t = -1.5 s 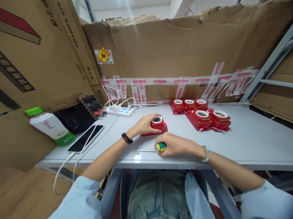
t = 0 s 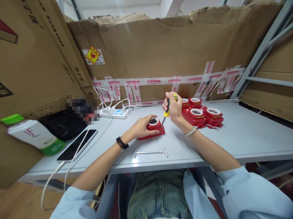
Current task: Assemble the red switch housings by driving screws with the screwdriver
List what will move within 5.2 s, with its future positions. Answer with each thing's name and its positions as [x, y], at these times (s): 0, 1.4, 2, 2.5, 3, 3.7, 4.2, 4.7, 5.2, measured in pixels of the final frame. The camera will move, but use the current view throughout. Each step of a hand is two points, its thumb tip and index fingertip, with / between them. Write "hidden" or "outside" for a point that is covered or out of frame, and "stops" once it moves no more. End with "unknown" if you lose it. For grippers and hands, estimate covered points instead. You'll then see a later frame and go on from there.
green and yellow screwdriver: [168, 109] [163, 107] [161, 107] [161, 107] [161, 106] [163, 105] [172, 98] [174, 101] [171, 101]
small silver screw: hidden hidden hidden hidden hidden hidden [162, 122] [150, 148] [145, 151]
left hand: [159, 132]/[158, 118] [161, 127]/[160, 117] [166, 121]/[164, 120] [166, 120]/[165, 120] [166, 119]/[161, 118] [162, 127]/[161, 126] [164, 123]/[164, 124] [152, 149]/[154, 153] [160, 131]/[159, 115]
right hand: [165, 90]/[170, 98] [158, 104]/[155, 97] [155, 104]/[156, 96] [154, 105]/[156, 98] [156, 103]/[158, 96] [157, 103]/[160, 97] [168, 91]/[171, 85] [168, 96]/[171, 90] [166, 96]/[172, 89]

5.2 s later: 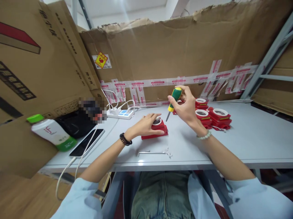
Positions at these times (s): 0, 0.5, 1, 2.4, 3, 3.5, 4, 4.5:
green and yellow screwdriver: [173, 102] [169, 105] [169, 105] [164, 103] [163, 103] [164, 103] [164, 102] [167, 102]
left hand: [163, 132]/[162, 116] [166, 136]/[163, 120] [165, 136]/[162, 121] [167, 115]/[163, 117] [167, 114]/[166, 115] [168, 114]/[164, 114] [167, 115]/[165, 114] [166, 121]/[164, 120]
right hand: [168, 97]/[174, 90] [165, 100]/[170, 94] [164, 99]/[170, 94] [158, 103]/[160, 94] [159, 102]/[160, 96] [159, 100]/[161, 95] stops

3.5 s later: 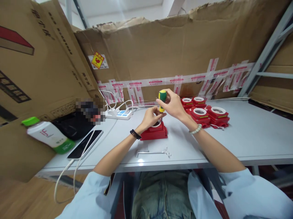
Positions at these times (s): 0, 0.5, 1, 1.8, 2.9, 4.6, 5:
green and yellow screwdriver: [162, 102] [162, 102] [165, 102] [171, 98] [173, 98] [176, 98] [175, 102]
left hand: [166, 114]/[162, 114] [166, 114]/[163, 113] [165, 120]/[162, 120] [163, 122]/[162, 121] [161, 122]/[162, 118] [165, 124]/[169, 115] [163, 119]/[166, 112]
right hand: [157, 100]/[159, 95] [157, 100]/[159, 94] [157, 98]/[161, 95] [165, 91]/[168, 88] [166, 92]/[169, 89] [170, 93]/[172, 90] [168, 106]/[167, 105]

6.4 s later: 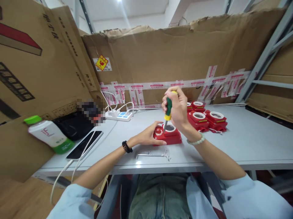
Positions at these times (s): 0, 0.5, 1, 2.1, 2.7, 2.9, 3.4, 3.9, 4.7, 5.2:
green and yellow screwdriver: [168, 110] [160, 118] [154, 117] [155, 118] [155, 117] [156, 117] [155, 117] [156, 117] [162, 110] [158, 110]
small silver screw: hidden hidden hidden hidden hidden hidden hidden [155, 140] [148, 152] [148, 153]
left hand: [165, 145]/[164, 123] [164, 144]/[164, 128] [165, 144]/[165, 132] [159, 134]/[158, 133] [161, 136]/[156, 133] [160, 136]/[157, 133] [160, 134]/[156, 131] [157, 140]/[154, 140] [147, 152]/[149, 152] [157, 140]/[155, 131]
right hand: [168, 89]/[170, 95] [158, 103]/[161, 107] [144, 115]/[147, 103] [149, 114]/[147, 106] [148, 115]/[148, 106] [148, 114]/[149, 105] [148, 114]/[149, 104] [149, 114]/[149, 103] [156, 106]/[157, 95] [153, 106]/[155, 98]

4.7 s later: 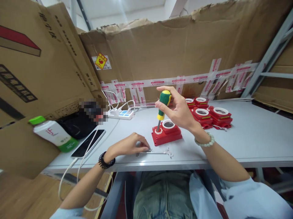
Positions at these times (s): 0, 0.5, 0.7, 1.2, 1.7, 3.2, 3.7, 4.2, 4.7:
green and yellow screwdriver: [163, 108] [159, 108] [159, 109] [158, 109] [153, 109] [155, 109] [152, 109] [152, 109] [155, 109]
left hand: [149, 150]/[151, 150] [159, 138]/[157, 129] [161, 139]/[157, 134] [161, 139]/[158, 133] [162, 139]/[158, 133] [159, 126]/[154, 127] [158, 125]/[156, 124] [158, 124]/[156, 125] [159, 123]/[155, 122]
right hand: [156, 104]/[157, 91] [154, 103]/[156, 95] [153, 105]/[155, 98] [153, 105]/[154, 97] [147, 107]/[150, 100] [147, 108]/[153, 107] [149, 113]/[153, 114] [150, 112]/[152, 111] [149, 109]/[153, 108]

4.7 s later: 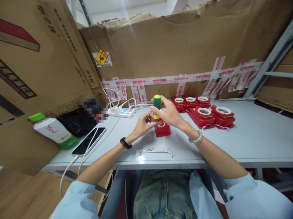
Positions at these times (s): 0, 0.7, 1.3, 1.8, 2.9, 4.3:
green and yellow screwdriver: [157, 108] [159, 108] [167, 102] [174, 103] [168, 117] [179, 103]
red housing cover with white ring: [162, 125] [162, 125] [162, 125] [162, 125] [162, 123] [168, 104]
small silver screw: hidden hidden [154, 124] [160, 150] [157, 151] [157, 151]
left hand: [160, 121]/[156, 121] [159, 123]/[155, 122] [154, 125]/[154, 125] [160, 150]/[161, 152] [158, 126]/[157, 118] [157, 116]/[158, 114]
right hand: [151, 107]/[155, 106] [150, 108]/[154, 104] [158, 96]/[163, 98] [165, 95]/[170, 99] [159, 126]/[163, 116] [170, 106]/[173, 102]

